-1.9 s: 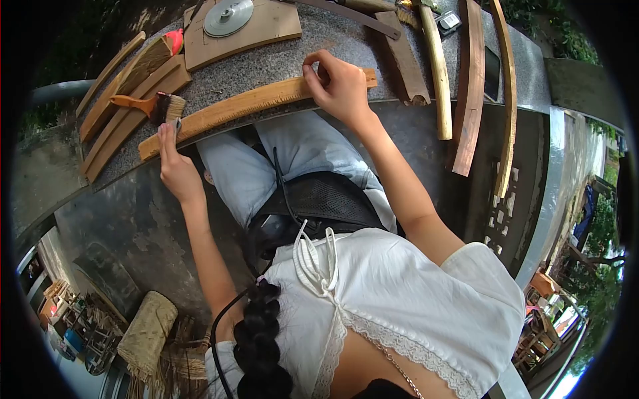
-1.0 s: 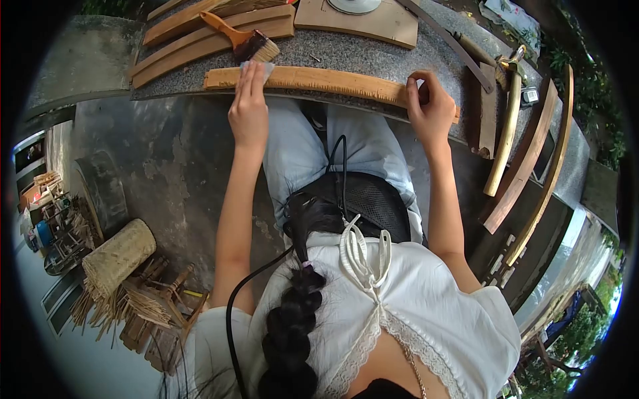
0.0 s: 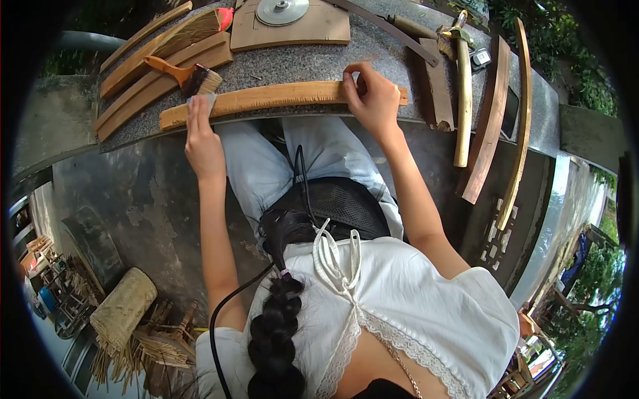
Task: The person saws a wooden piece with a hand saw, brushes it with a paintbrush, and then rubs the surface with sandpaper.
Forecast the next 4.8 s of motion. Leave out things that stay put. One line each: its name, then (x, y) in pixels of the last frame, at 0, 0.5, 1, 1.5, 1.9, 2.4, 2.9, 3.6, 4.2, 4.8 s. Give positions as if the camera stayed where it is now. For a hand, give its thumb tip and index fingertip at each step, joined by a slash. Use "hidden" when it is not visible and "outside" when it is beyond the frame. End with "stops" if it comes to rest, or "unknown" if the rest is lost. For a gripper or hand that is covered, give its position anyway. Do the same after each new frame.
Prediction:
small blue-grey sandpaper: (204, 103) (250, 94) (274, 95) (259, 94) (247, 96) (246, 94) (237, 95) (181, 111) (202, 104) (266, 80)
left hand: (204, 128)/(203, 97) (237, 119)/(245, 87) (256, 119)/(268, 87) (241, 119)/(250, 87) (232, 120)/(237, 88) (226, 117)/(231, 89) (223, 119)/(228, 89) (187, 131)/(186, 104) (208, 121)/(206, 95) (228, 109)/(219, 90)
right hand: (347, 77)/(349, 75) (347, 76)/(350, 73) (351, 75)/(352, 72) (347, 79)/(349, 76) (346, 78)/(347, 75) (343, 77)/(343, 73) (342, 78)/(343, 74) (343, 80)/(344, 78) (364, 66)/(364, 62) (266, 106)/(254, 85)

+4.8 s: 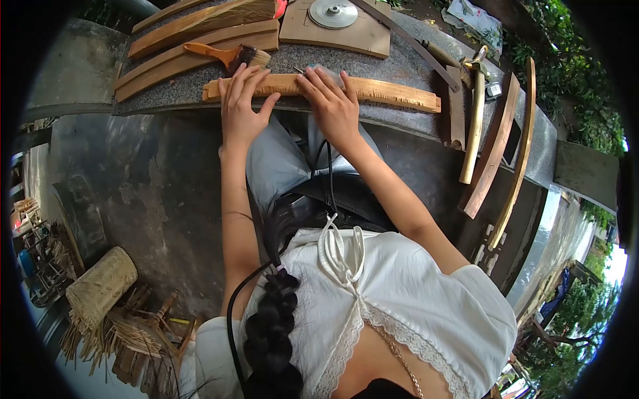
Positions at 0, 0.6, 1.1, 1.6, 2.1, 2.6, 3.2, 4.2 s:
small blue-grey sandpaper: (316, 74) (321, 82) (323, 88) (338, 85) (353, 86) (336, 84) (354, 88) (356, 98)
left hand: (272, 92)/(268, 71) (285, 96)/(271, 73) (285, 95)/(271, 73) (285, 95)/(270, 73) (285, 96)/(271, 73) (285, 96)/(270, 73) (269, 99)/(265, 80) (273, 108)/(274, 92)
right hand: (309, 97)/(304, 75) (331, 96)/(326, 84) (336, 98)/(327, 91) (349, 94)/(340, 87) (362, 95)/(357, 85) (348, 95)/(339, 85) (366, 100)/(357, 87) (366, 109)/(359, 96)

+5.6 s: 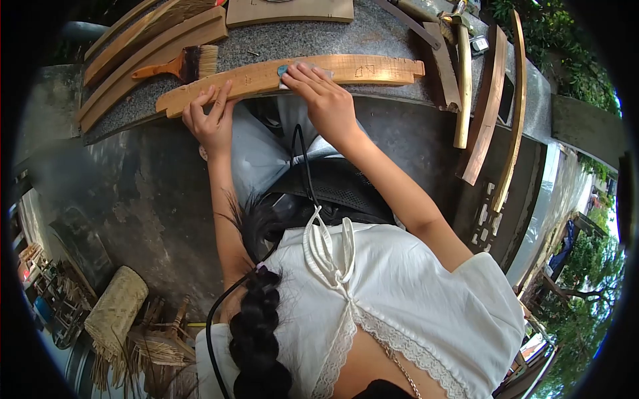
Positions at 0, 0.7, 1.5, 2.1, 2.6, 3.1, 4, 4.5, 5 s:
small blue-grey sandpaper: (292, 75) (375, 62) (310, 71) (298, 82) (257, 84) (256, 84) (361, 65) (388, 64) (382, 66)
right hand: (316, 87)/(294, 74) (385, 78)/(374, 59) (334, 82)/(313, 69) (325, 85)/(303, 73) (294, 87)/(269, 79) (291, 86)/(266, 79) (377, 79)/(363, 63) (403, 80)/(391, 61) (395, 81)/(382, 63)

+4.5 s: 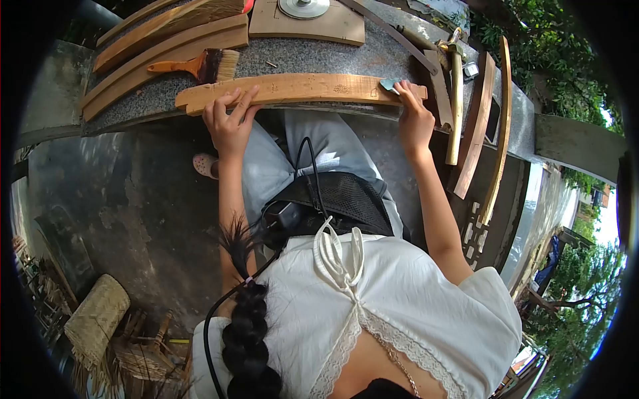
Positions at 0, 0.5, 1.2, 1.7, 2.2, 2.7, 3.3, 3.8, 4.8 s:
small blue-grey sandpaper: (392, 86) (388, 87) (283, 88) (306, 86) (220, 94) (203, 95) (197, 92) (190, 90) (186, 93)
left hand: (257, 107)/(256, 88) (257, 107)/(256, 88) (258, 110)/(250, 83) (319, 108)/(309, 83) (234, 103)/(234, 86) (203, 109)/(215, 88) (202, 104)/(210, 86) (193, 103)/(200, 87) (187, 107)/(196, 89)
right hand: (405, 101)/(396, 84) (398, 101)/(388, 85) (313, 97)/(297, 84) (360, 62)/(363, 46) (356, 64)/(349, 61) (352, 67)/(347, 63) (345, 69)/(341, 66) stops

